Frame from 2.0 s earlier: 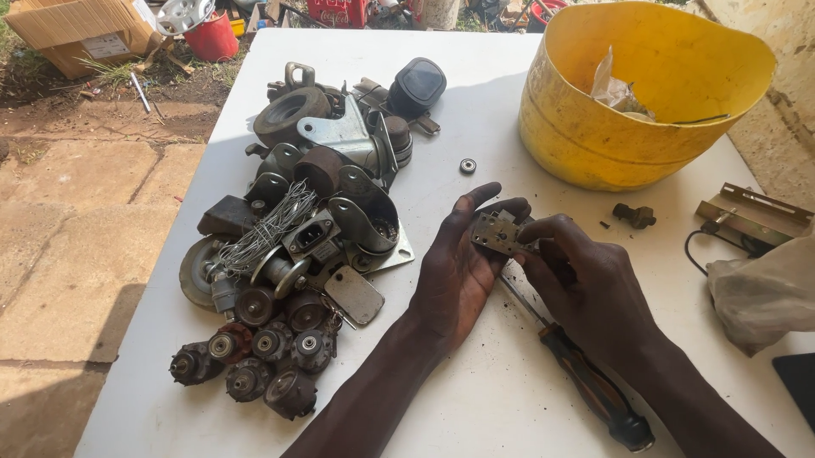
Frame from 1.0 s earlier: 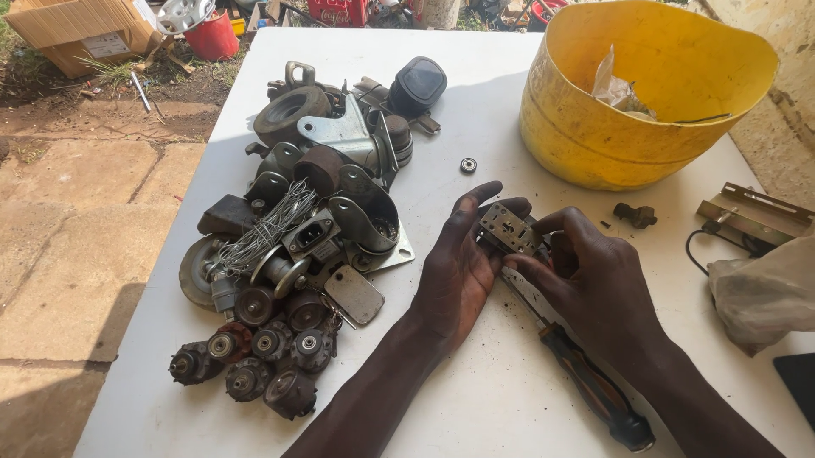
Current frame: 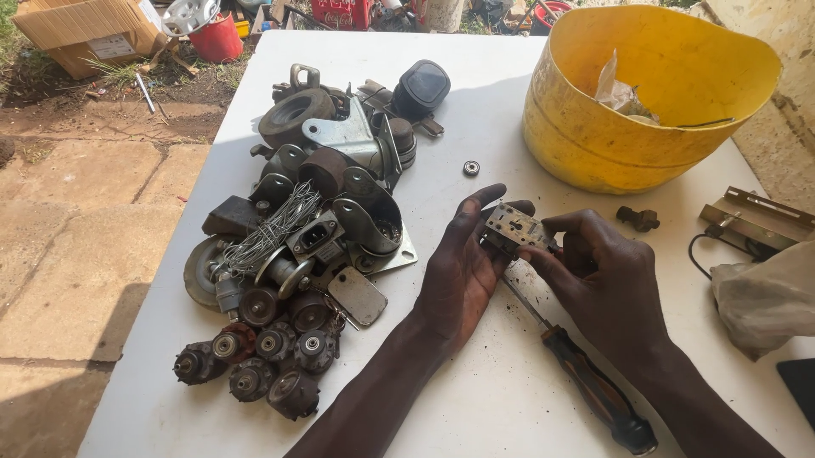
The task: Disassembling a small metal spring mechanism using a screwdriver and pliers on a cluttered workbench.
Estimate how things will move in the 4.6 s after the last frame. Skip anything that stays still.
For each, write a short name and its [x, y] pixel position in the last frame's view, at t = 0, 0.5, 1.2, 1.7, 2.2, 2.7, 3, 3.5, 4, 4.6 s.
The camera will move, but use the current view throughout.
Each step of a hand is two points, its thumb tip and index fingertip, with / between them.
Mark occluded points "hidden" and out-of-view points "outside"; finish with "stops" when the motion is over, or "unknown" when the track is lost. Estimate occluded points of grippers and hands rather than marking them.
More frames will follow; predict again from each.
small metal lock mechanism: [504, 238] [505, 238] [503, 237] [503, 235] [501, 235] [502, 234] [502, 235] [507, 233] [513, 238] [520, 234]
left hand: [470, 203]/[502, 189] [475, 207]/[504, 190] [469, 203]/[502, 187] [498, 238]/[503, 194] [495, 242]/[499, 194] [497, 242]/[503, 193] [498, 246]/[503, 192] [504, 244]/[507, 190] [515, 248]/[519, 194] [521, 236]/[530, 237]
right hand: [521, 255]/[548, 238] [510, 268]/[543, 252] [515, 258]/[544, 244] [509, 267]/[539, 252] [510, 272]/[530, 237] [509, 272]/[531, 241] [508, 271]/[531, 243] [524, 254]/[521, 244] [534, 247]/[514, 245] [540, 245]/[525, 259]

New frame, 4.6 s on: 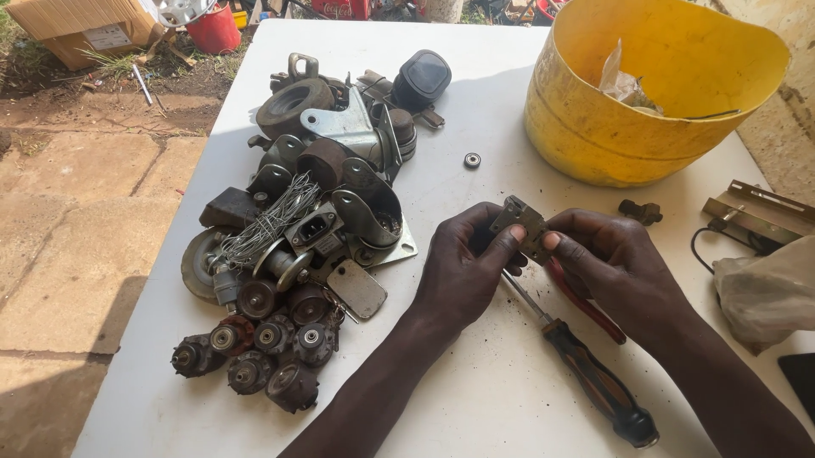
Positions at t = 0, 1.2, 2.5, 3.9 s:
small metal lock mechanism: [521, 226] [534, 230] [546, 230] [537, 227]
perforated metal cover plate: [522, 226] [535, 229] [547, 227] [537, 227]
left hand: [522, 228]/[531, 229] [517, 217]/[534, 219] [526, 231]/[540, 214] [529, 221]/[545, 238]
right hand: [541, 238]/[526, 252] [540, 241]/[520, 246] [543, 245]/[546, 228] [558, 218]/[585, 263]

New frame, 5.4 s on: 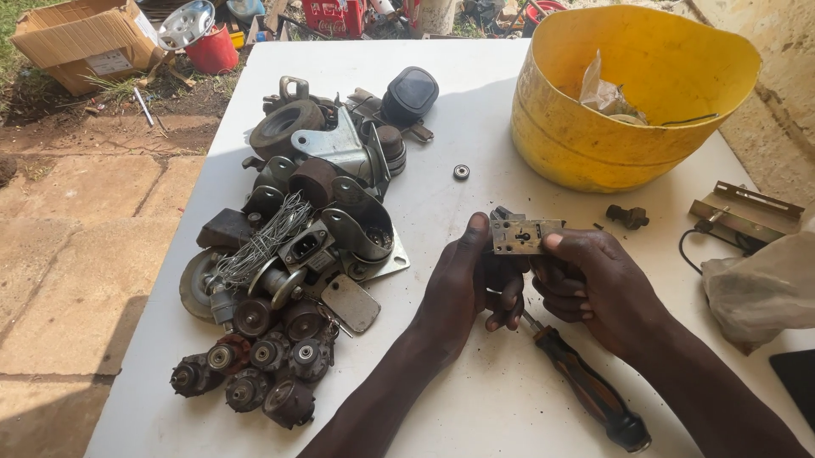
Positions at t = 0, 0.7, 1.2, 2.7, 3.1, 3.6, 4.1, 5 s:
small metal lock mechanism: [526, 237] [518, 234] [507, 230] [501, 230] [506, 230] [520, 236] [513, 229] [518, 257]
left hand: [477, 213]/[535, 262] [517, 243]/[527, 240] [504, 235]/[512, 245] [499, 234]/[515, 235] [504, 237]/[519, 229] [516, 248]/[530, 234] [508, 238]/[523, 227] [503, 270]/[523, 245]
right hand: [544, 242]/[535, 278] [596, 209]/[568, 226] [603, 214]/[560, 195] [547, 242]/[536, 228] [541, 250]/[536, 254] [536, 253]/[541, 258] [529, 247]/[529, 214] [534, 257]/[558, 250]

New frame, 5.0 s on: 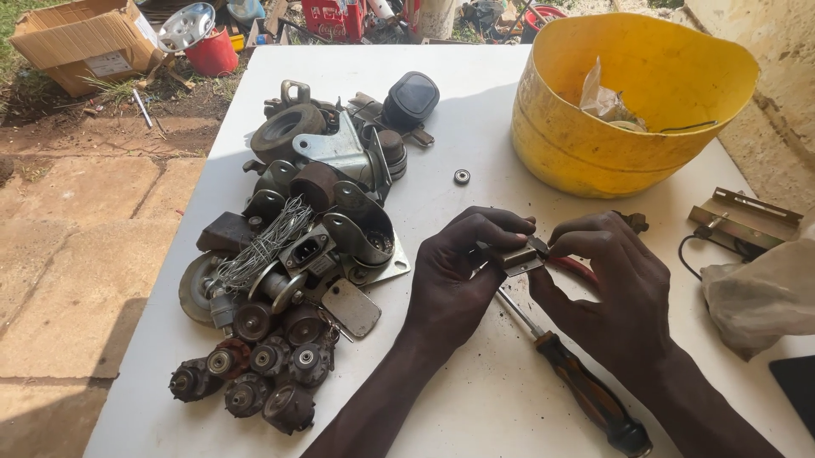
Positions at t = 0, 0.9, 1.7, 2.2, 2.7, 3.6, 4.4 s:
small metal lock mechanism: [517, 260] [506, 241] [451, 225] [454, 232] [456, 234] [460, 241] [458, 235]
black and orange screwdriver: [573, 374] [573, 374] [573, 365] [596, 367] [590, 362] [613, 336] [602, 325]
left hand: [502, 272]/[522, 247] [523, 255]/[527, 239] [468, 231]/[473, 222] [469, 239]/[471, 241] [470, 240]/[476, 234] [467, 248]/[474, 255] [468, 242]/[475, 229]
right hand: [533, 259]/[557, 252] [532, 252]/[529, 237] [581, 389]/[576, 347] [611, 392]/[602, 346] [606, 389]/[599, 344] [652, 361]/[625, 318] [634, 346]/[635, 322]

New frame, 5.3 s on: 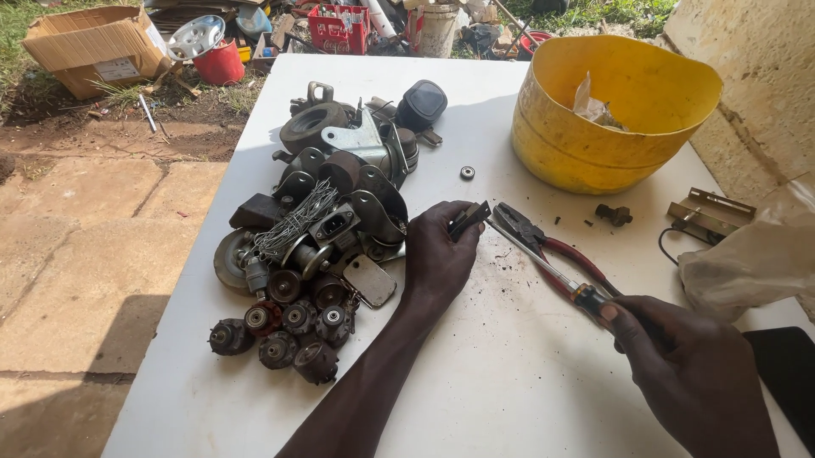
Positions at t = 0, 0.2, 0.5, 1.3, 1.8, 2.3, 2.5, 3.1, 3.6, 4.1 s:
black and orange screwdriver: [590, 300] [588, 303] [586, 305] [587, 307] [583, 307] [586, 304] [584, 307] [581, 309] [580, 309] [586, 320]
left hand: [479, 223]/[486, 215] [479, 224]/[485, 214] [475, 224]/[481, 225] [474, 221]/[480, 226] [476, 222]/[481, 220] [476, 223]/[485, 223] [476, 223]/[485, 217] [473, 224]/[486, 218] [473, 224]/[487, 212] [469, 216]/[470, 202]
right hand: [613, 314]/[604, 315] [599, 332]/[601, 301] [594, 332]/[591, 288] [596, 336]/[594, 293] [592, 329]/[590, 288] [597, 325]/[595, 285] [591, 330]/[586, 290] [587, 320]/[568, 312] [586, 320]/[562, 310] [600, 348]/[594, 312]

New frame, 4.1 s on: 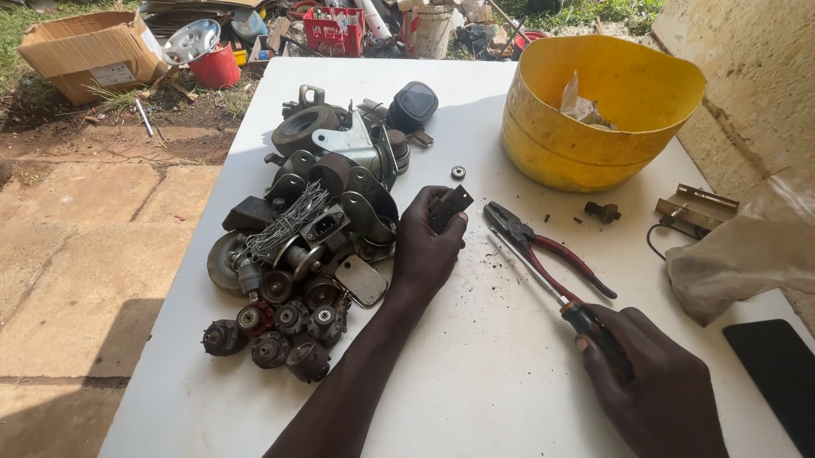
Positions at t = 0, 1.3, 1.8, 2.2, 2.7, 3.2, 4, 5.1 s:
small metal lock mechanism: [450, 206] [475, 207] [472, 203] [474, 204] [476, 210] [481, 218] [484, 224] [473, 210]
left hand: [460, 215]/[461, 200] [488, 211]/[494, 213] [482, 209]/[487, 218] [485, 209]/[488, 206] [485, 214]/[487, 212] [497, 224]/[495, 217] [499, 233]/[503, 215] [487, 215]/[483, 202]
right hand: [590, 342]/[583, 307] [558, 221]/[558, 213] [551, 227]/[543, 211] [548, 224]/[544, 213] [551, 225]/[545, 208] [585, 197]/[584, 186] [499, 224]/[498, 218] [573, 312]/[579, 309]

